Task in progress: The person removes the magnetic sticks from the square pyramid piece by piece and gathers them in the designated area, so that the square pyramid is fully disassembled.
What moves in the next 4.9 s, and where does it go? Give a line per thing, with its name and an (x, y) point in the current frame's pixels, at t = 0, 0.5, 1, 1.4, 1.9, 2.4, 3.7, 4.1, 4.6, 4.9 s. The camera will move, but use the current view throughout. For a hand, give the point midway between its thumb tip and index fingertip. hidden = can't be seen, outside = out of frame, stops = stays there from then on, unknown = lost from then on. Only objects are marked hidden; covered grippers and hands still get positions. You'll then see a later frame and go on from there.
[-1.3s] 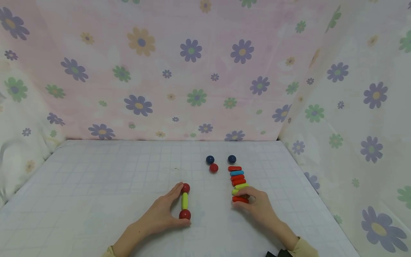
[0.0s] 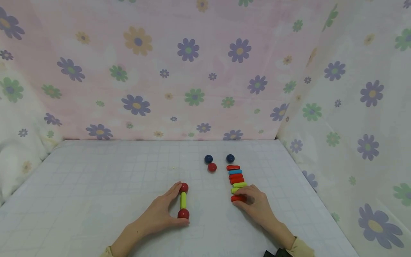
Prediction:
yellow magnetic stick: (184, 200) (184, 200) (183, 201) (185, 202) (192, 199) stops
red magnetic ball: (184, 188) (184, 187) (184, 188) (187, 188) (201, 190) (205, 195) (210, 191) (208, 191) (203, 179) (196, 172)
red magnetic ball: (184, 214) (184, 215) (183, 215) (183, 216) (181, 208) (178, 199) stops
right hand: (238, 199) (229, 189) (190, 185) (189, 189) (201, 191) (204, 197) (208, 193) (208, 193) (204, 181) (197, 172)

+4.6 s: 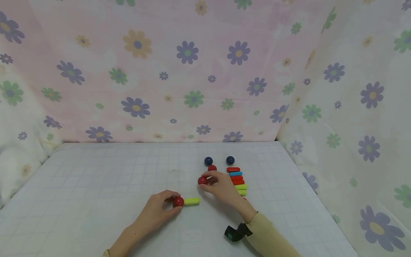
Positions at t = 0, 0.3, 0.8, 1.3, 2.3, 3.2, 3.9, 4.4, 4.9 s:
red magnetic ball: (202, 181) (195, 174) (191, 167) stops
right hand: (204, 183) (196, 174) (192, 167) (190, 167) (192, 169) (196, 178) (191, 195) (188, 202) (185, 203)

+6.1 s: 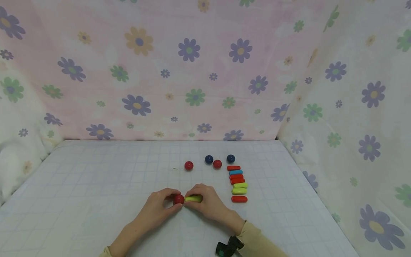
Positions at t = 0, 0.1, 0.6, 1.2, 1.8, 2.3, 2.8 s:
yellow magnetic stick: (193, 198) (195, 196) (204, 185) (209, 184) (210, 186) (211, 188) (212, 192)
right hand: (187, 201) (190, 199) (200, 186) (206, 185) (210, 188) (211, 189) (214, 191)

